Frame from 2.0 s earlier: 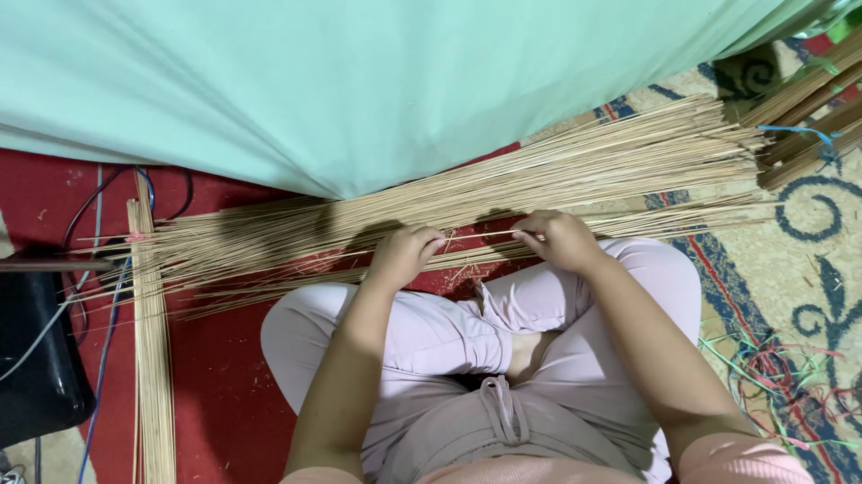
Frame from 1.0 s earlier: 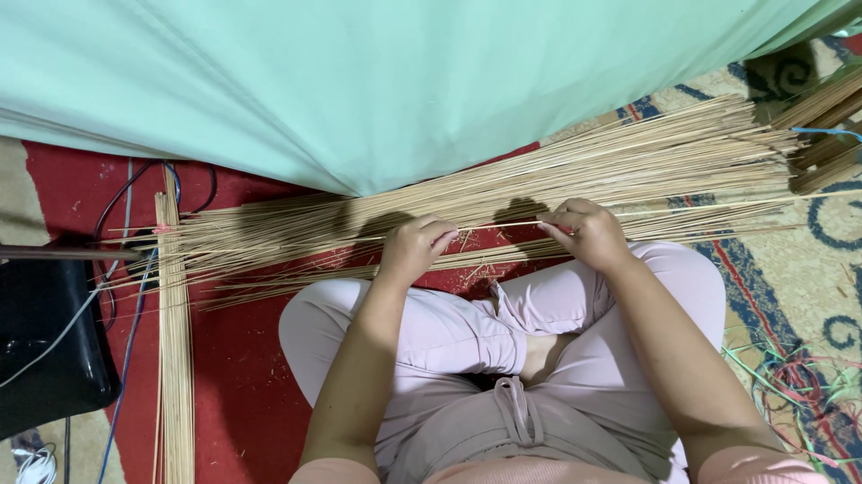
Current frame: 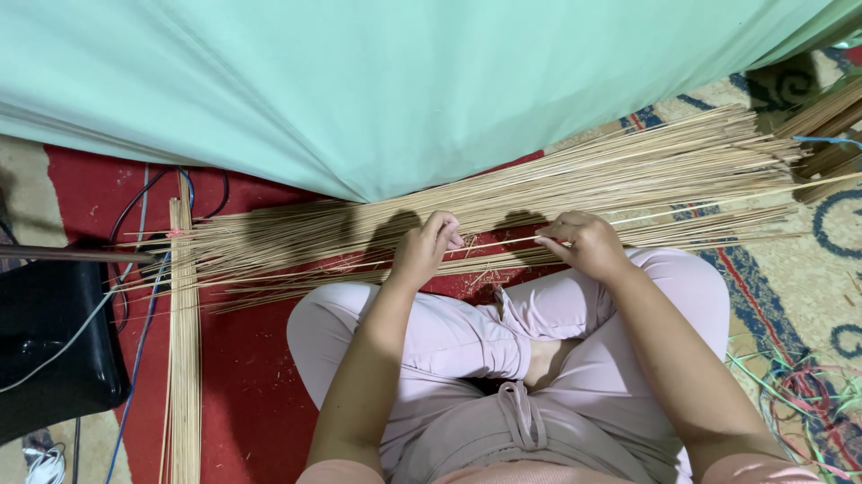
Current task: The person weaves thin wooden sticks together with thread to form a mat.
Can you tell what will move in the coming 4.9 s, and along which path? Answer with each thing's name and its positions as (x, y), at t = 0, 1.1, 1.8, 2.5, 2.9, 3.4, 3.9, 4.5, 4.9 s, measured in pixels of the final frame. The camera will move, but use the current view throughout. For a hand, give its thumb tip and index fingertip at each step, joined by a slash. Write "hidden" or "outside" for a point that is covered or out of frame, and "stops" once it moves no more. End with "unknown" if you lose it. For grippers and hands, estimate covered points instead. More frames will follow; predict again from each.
left hand: (455, 227)/(454, 224) (470, 257)/(472, 255) (463, 259)/(464, 257) (462, 259)/(463, 257) (464, 258)/(464, 255) (460, 259)/(461, 256) (443, 265)/(443, 261) stops
right hand: (539, 240)/(538, 236) (543, 227)/(542, 227) (589, 204)/(595, 177) (548, 244)/(545, 241) (550, 237)/(550, 235) (560, 223)/(556, 228) (631, 177)/(629, 180) (544, 251)/(541, 246) (540, 258)/(540, 247)

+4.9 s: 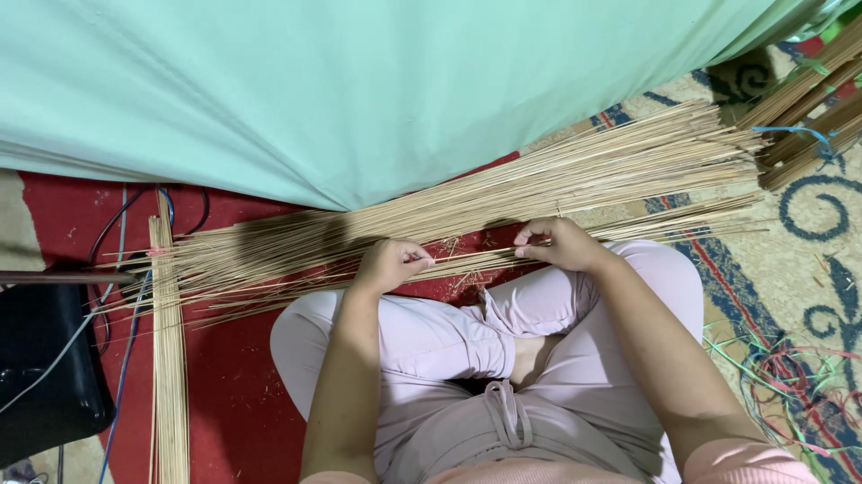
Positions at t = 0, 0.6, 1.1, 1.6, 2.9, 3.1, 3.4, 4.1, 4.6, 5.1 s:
thin wooden stick: (469, 255) (467, 255) (464, 257) (463, 258) (470, 236) (471, 235) (469, 239) (473, 242) stops
left hand: (428, 266)/(430, 260) (429, 266)/(430, 261) (427, 267)/(428, 262) (421, 261)/(418, 267) (411, 252)/(413, 250) (400, 254)/(404, 253) (394, 257)/(397, 257) (432, 255)/(430, 255) stops
right hand: (519, 256)/(519, 246) (559, 195)/(561, 196) (631, 164)/(629, 170) (676, 160)/(667, 171) (546, 225)/(543, 220) (569, 222)/(563, 216) (572, 225)/(570, 222) (558, 232)/(554, 227) stops

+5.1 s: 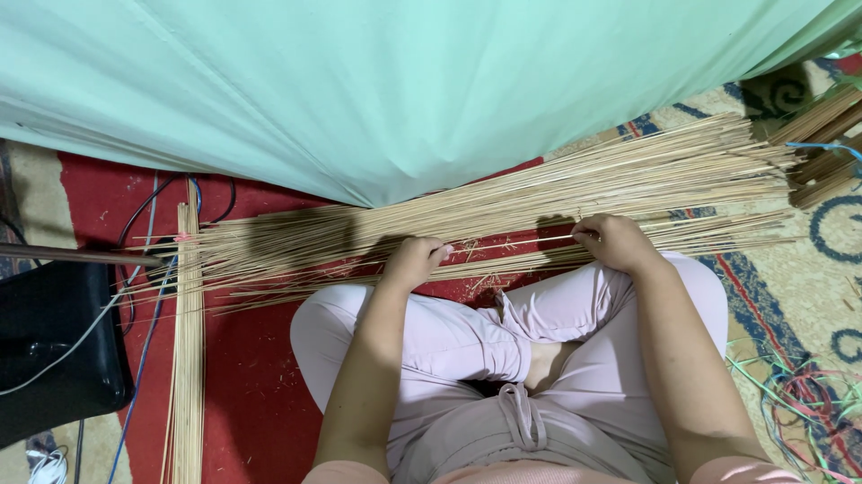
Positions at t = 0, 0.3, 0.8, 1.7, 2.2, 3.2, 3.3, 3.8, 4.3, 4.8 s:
left hand: (450, 249)/(448, 257) (449, 250)/(448, 257) (449, 245)/(450, 254) (449, 247)/(450, 240) (443, 246)/(438, 244) (441, 251)/(434, 245) (441, 251)/(434, 245) (443, 252)/(437, 245) (440, 261)/(441, 253) (438, 258)/(437, 256)
right hand: (578, 238)/(575, 233) (578, 239)/(575, 232) (573, 238)/(572, 229) (572, 234)/(569, 227) (568, 236)/(566, 230) stops

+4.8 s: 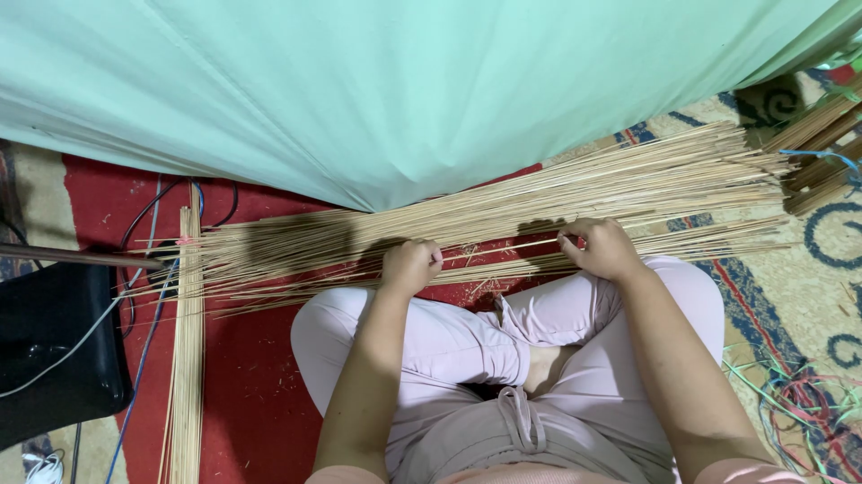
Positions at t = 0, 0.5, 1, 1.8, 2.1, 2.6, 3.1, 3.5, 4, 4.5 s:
thin wooden stick: (488, 250) (488, 249) (485, 250) (479, 252) (471, 261) stops
left hand: (438, 262)/(437, 260) (438, 262)/(435, 255) (437, 255)/(440, 250) (453, 261)/(455, 255) (463, 266)/(461, 256) (466, 275)/(463, 267) (463, 276)/(462, 267) (464, 276)/(462, 265) (464, 273)/(460, 266) (460, 271)/(452, 266)
right hand: (561, 242)/(562, 235) (563, 242)/(562, 235) (565, 242)/(563, 235) (542, 247)/(540, 239) (478, 269)/(478, 256) (473, 275)/(476, 264) (473, 274)/(469, 257) (473, 274)/(472, 258) (470, 273)/(473, 259) (483, 266)/(488, 256)

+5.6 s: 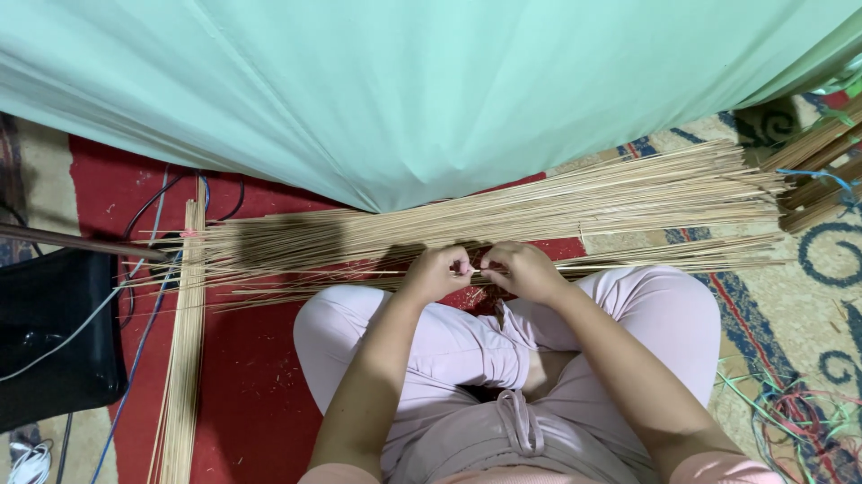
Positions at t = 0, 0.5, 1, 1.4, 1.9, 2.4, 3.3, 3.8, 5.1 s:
right hand: (486, 277)/(487, 268) (483, 272)/(485, 261) (511, 275)/(511, 258) (487, 279)/(474, 269) (493, 280)/(486, 271) (514, 272)/(516, 263) (492, 279)/(495, 275) (512, 253)/(503, 246) (500, 280)/(494, 275)

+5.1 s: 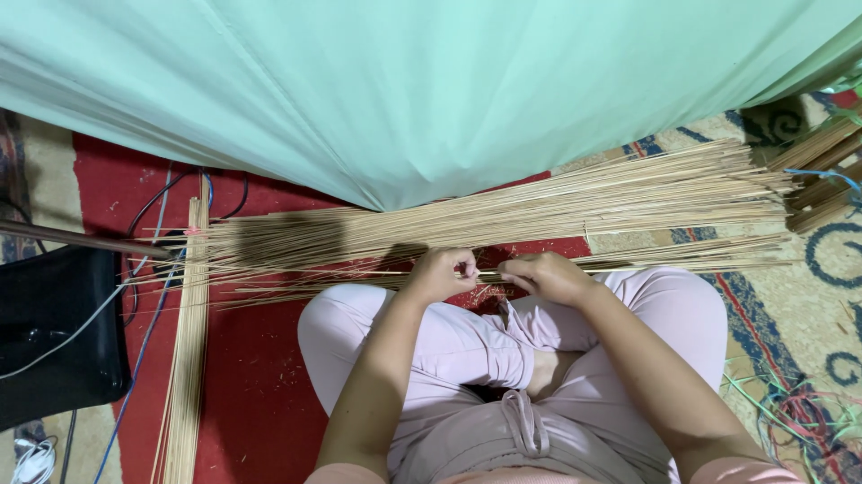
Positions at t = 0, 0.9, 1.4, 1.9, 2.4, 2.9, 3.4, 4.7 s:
right hand: (505, 280)/(500, 275) (506, 279)/(506, 276) (519, 269)/(521, 261) (542, 240)/(548, 237) (652, 196)/(657, 201) (511, 274)/(517, 282) (541, 231)/(536, 234) (538, 237)/(535, 254)

